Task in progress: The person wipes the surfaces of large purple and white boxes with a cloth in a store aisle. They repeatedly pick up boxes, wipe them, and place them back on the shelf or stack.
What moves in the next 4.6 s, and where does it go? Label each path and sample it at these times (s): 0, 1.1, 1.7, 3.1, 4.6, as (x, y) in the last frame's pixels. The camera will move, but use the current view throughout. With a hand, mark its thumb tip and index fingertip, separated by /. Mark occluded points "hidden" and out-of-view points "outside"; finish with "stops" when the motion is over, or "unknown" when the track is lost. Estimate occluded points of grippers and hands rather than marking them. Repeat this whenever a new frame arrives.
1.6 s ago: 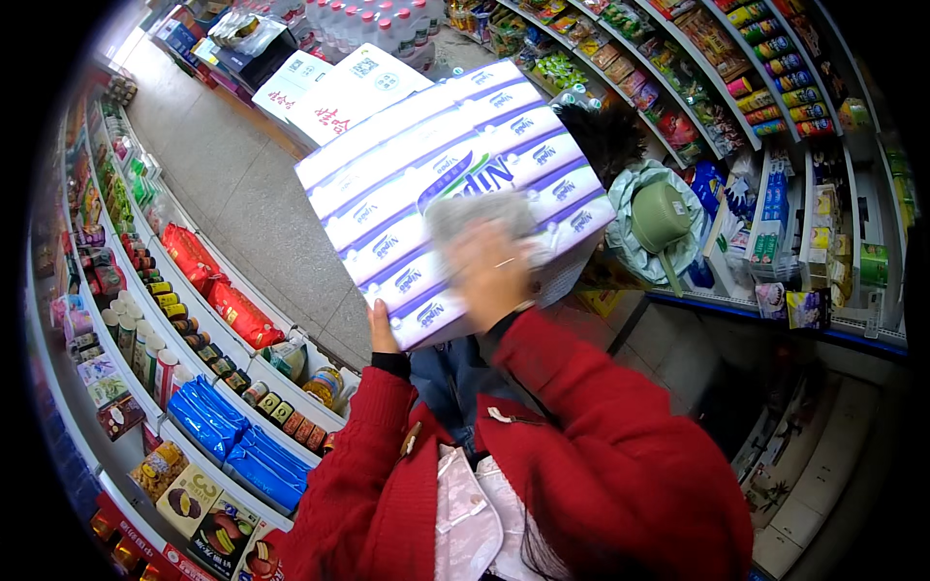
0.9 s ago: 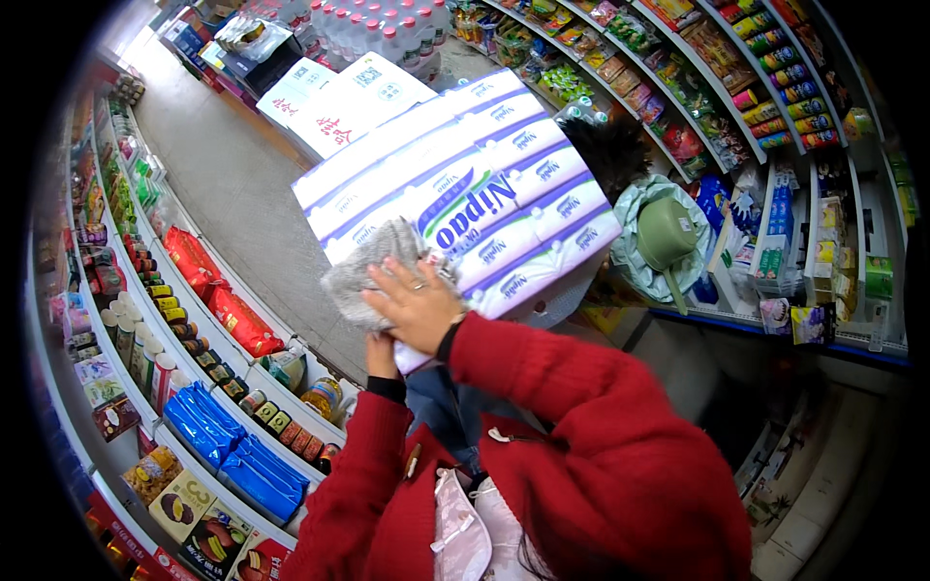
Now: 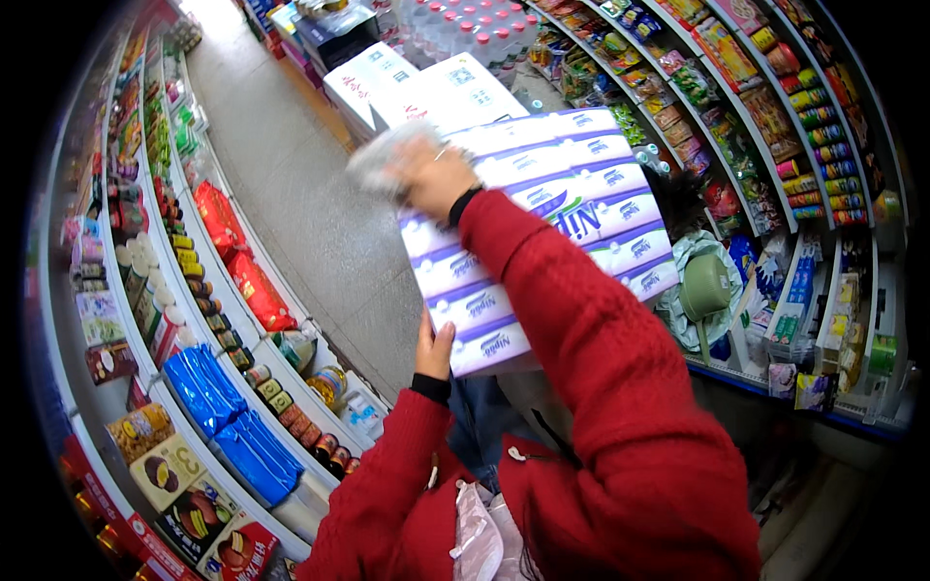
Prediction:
grey cleaning cloth: (389, 160) (457, 230) (639, 184) (587, 294) (664, 238)
left hand: (450, 325)/(437, 301) (468, 338)/(445, 306) (470, 349)/(449, 313) (470, 344)/(478, 326) (480, 344)/(484, 323)
right hand: (406, 192)/(390, 171) (503, 236)/(509, 203) (623, 210)/(651, 174) (586, 326)/(596, 300) (633, 264)/(651, 241)

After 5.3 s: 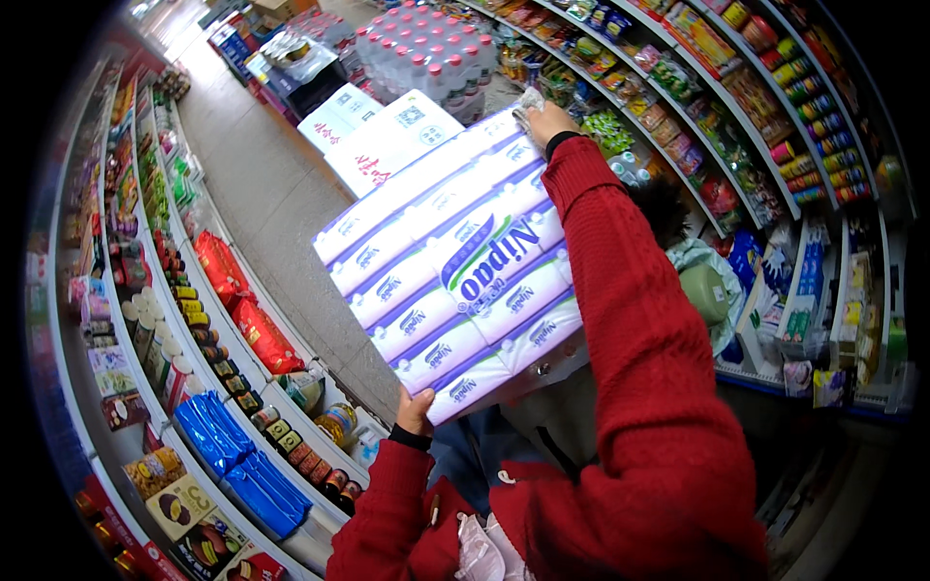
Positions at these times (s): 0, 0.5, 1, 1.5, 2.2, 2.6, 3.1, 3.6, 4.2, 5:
grey cleaning cloth: (529, 105) (433, 331) (372, 201) (389, 371) (394, 366) (304, 229) (548, 115) (437, 148) (443, 291) (408, 327)
left hand: (430, 394)/(423, 363) (429, 377)/(426, 353) (468, 401)/(434, 384) (472, 380)/(440, 365) (493, 395)/(450, 365) (429, 351)/(392, 325) (438, 347)/(404, 330) (442, 335)/(406, 320) (79, 414)/(74, 396) unknown
right hand: (527, 108)/(540, 109) (466, 364)/(429, 353) (384, 229)/(373, 199) (408, 397)/(402, 389) (422, 407)/(405, 398) (306, 229)/(315, 210) (546, 137)/(560, 140) (434, 211)/(438, 162) (521, 343)/(494, 323) (474, 359)/(463, 342)

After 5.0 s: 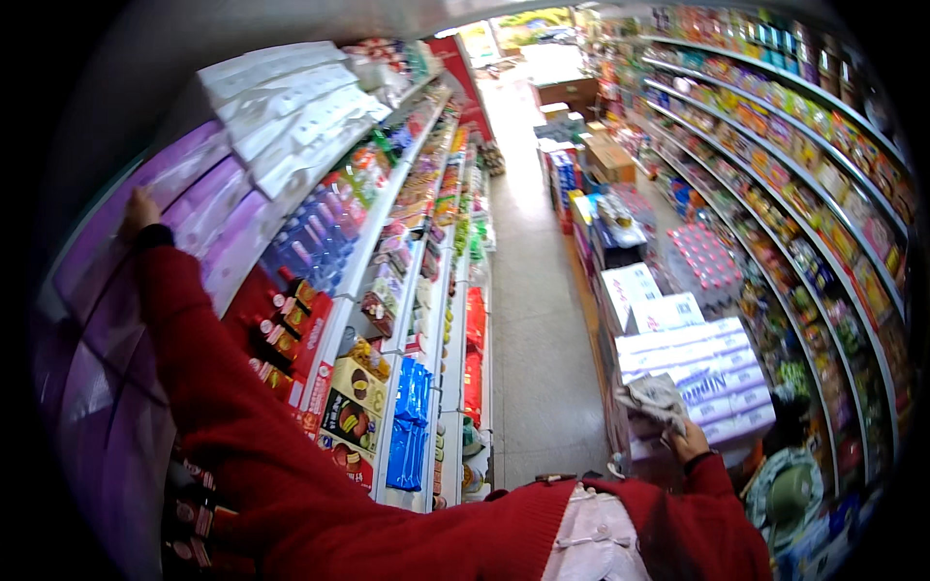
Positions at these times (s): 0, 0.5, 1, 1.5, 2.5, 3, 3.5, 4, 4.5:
grey cleaning cloth: (652, 401) (653, 401) (663, 442) (728, 533) (709, 382) (754, 396) (650, 333) (784, 341) (661, 378)
purple and white Nipao tissue pack: (138, 200) (233, 87) (570, 213) (763, 286) (710, 380) stops
left hand: (134, 180)/(139, 192) (147, 62)/(152, 59) (508, 13)/outside (730, 260)/(737, 257) (635, 415)/(624, 403) (646, 416)/(639, 399) (640, 426)/(632, 406) (639, 423)/(632, 405) (629, 407)/(635, 406)
right hand: (671, 433)/(669, 424) (668, 422)/(665, 419) (676, 452)/(671, 444) (748, 541)/(741, 538) (665, 413)/(690, 384) (742, 380)/(762, 370) (643, 337)/(648, 323) (767, 350)/(781, 340) (639, 422)/(655, 397)

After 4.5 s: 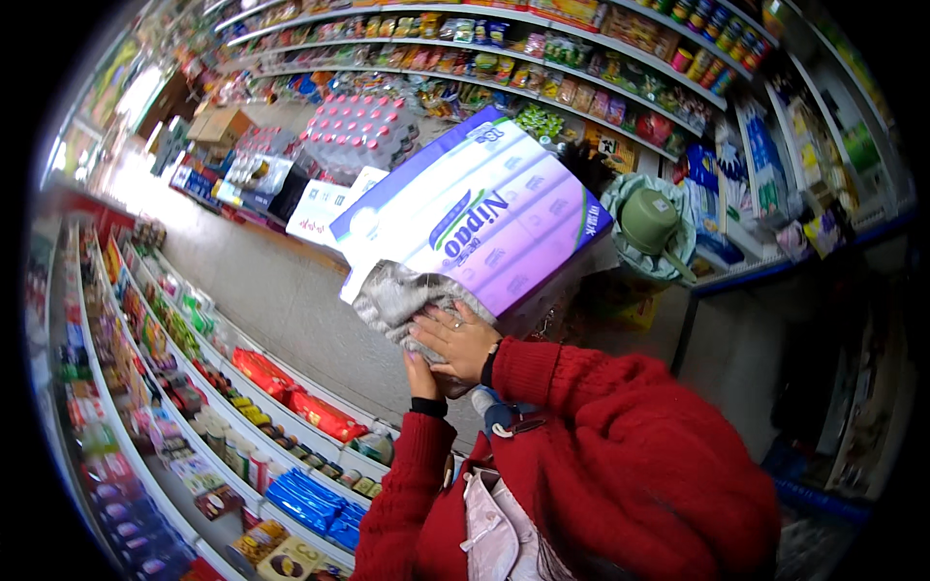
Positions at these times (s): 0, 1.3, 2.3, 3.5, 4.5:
grey cleaning cloth: (407, 302) (593, 159) (406, 180) (424, 343) (431, 191)
left hand: (417, 345)/(421, 331) (462, 348)/(447, 339) (469, 356)/(443, 345) (491, 349)/(461, 341) (465, 346)/(440, 340)
right hand: (439, 360)/(422, 324) (585, 165)/(594, 164) (399, 204)/(390, 199) (428, 360)/(424, 352) (463, 232)/(448, 207)

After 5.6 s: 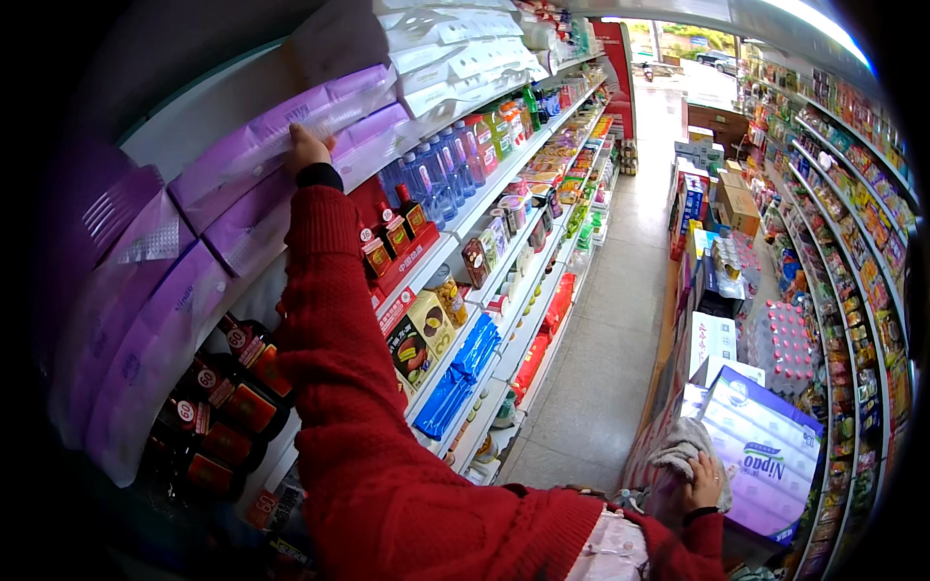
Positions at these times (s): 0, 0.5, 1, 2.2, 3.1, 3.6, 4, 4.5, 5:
grey cleaning cloth: (686, 450) (675, 461) (637, 426) (804, 534) (798, 476) (809, 419) (725, 371) (686, 431) (700, 464)
purple and white Nipao tissue pack: (283, 141) (220, 97) (613, 203) (744, 472) (774, 442) stops
left hand: (290, 121)/(311, 133) outside (665, 110)/(642, 82) (632, 464)/(635, 466) (668, 457)/(676, 434) (670, 461)/(672, 434) (672, 462)/(676, 434) (648, 453)/(665, 439) (700, 405)/(705, 426)
right hand: (692, 486)/(694, 464) (695, 465)/(702, 447) (692, 405)/(657, 396) (785, 558)/(812, 531) (794, 458)/(813, 449) (825, 397)/(831, 400) (736, 334)/(742, 338) (673, 417)/(682, 416) (692, 508)/(695, 491)

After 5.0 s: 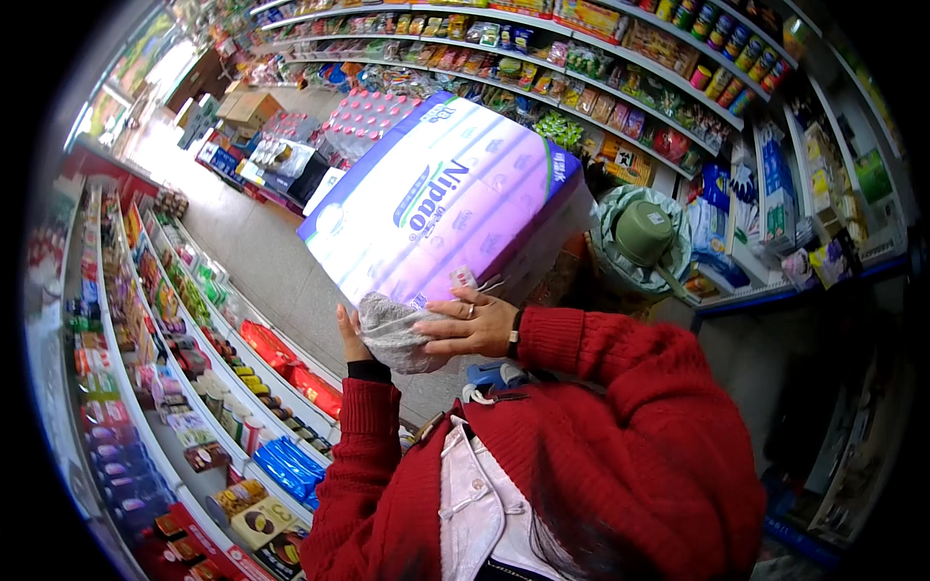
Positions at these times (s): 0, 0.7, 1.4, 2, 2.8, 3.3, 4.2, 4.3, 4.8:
grey cleaning cloth: (400, 331) (493, 190) (416, 320) (506, 140) (317, 243) hidden (259, 404) (279, 393) (237, 522)
left hand: (336, 310)/(372, 293) (398, 301)/(370, 285) (409, 305)/(396, 296) (464, 312)/(427, 259) (428, 326)/(410, 292) unknown
right hand: (456, 344)/(432, 344) (537, 201)/(529, 176) (462, 338)/(455, 329) (489, 111)/(506, 109) (298, 216)/(289, 218) unknown

